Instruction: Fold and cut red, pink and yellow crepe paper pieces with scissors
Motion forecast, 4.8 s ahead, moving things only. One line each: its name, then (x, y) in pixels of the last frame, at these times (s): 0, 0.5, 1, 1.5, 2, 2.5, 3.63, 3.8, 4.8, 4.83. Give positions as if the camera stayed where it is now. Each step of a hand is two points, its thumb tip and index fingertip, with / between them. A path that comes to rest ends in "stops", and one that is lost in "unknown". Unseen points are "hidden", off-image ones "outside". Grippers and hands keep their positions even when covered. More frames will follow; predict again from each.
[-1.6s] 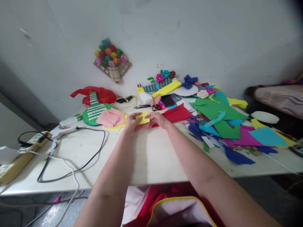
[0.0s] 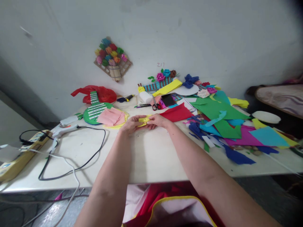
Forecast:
left hand: (144, 124)/(146, 117) (143, 122)/(145, 116) (143, 120)/(144, 116) (141, 118)/(141, 114) (139, 121)/(142, 119) (140, 123)/(143, 122) (143, 122)/(142, 123) (143, 122)/(142, 123) (142, 122)/(140, 120) (142, 122)/(140, 121)

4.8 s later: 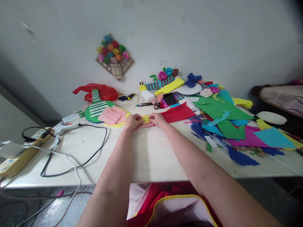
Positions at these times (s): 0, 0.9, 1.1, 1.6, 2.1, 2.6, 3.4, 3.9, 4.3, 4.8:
right hand: (150, 120)/(149, 119) (150, 120)/(149, 119) (153, 116)/(151, 116) (153, 117)/(149, 117) (152, 120)/(150, 119) (148, 122)/(147, 121) (148, 122)/(147, 121) (151, 120)/(150, 115) (152, 120)/(150, 115) (144, 124)/(142, 119)

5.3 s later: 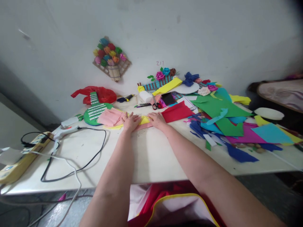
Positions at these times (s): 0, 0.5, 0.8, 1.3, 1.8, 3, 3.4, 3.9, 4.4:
small yellow crepe paper piece: (144, 120) (145, 120) (145, 118) (146, 118) (146, 119) (147, 111) (145, 112) (146, 119) (145, 118)
left hand: (141, 119)/(139, 117) (145, 122)/(140, 119) (144, 123)/(140, 119) (144, 122)/(141, 117) (144, 121)/(142, 119) (145, 113)/(142, 117) (144, 114)/(141, 118) (145, 119)/(141, 118) (145, 117)/(142, 117)
right hand: (149, 119)/(145, 116) (149, 120)/(147, 117) (149, 120)/(147, 116) (150, 118)/(147, 111) (149, 118)/(148, 117) (151, 111)/(151, 112) (149, 110)/(149, 112) (146, 117)/(150, 118) (146, 115)/(149, 118)

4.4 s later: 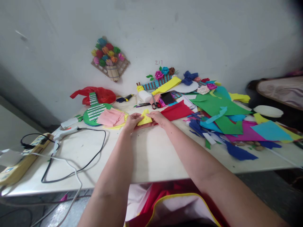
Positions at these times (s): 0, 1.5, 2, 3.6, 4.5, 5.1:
left hand: (144, 117)/(141, 117) (144, 119)/(142, 120) (143, 122)/(141, 118) (144, 123)/(144, 121) (139, 124)/(143, 121) (142, 125)/(143, 123)

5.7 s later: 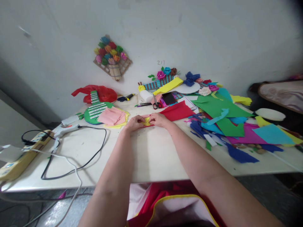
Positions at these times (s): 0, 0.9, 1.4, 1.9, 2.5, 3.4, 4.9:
small yellow crepe paper piece: (147, 121) (147, 119) (147, 120) (147, 120) (147, 120) (147, 119) (147, 113)
left hand: (144, 124)/(145, 122) (144, 123)/(144, 123) (143, 122)/(143, 122) (143, 121)/(143, 122) (143, 121)/(142, 122) (143, 121)/(143, 119) (147, 116)/(144, 116)
right hand: (151, 123)/(149, 123) (152, 121)/(151, 122) (152, 120)/(151, 121) (151, 119)/(152, 121) (151, 119)/(151, 121) (150, 120)/(148, 116) (146, 113)/(151, 117)

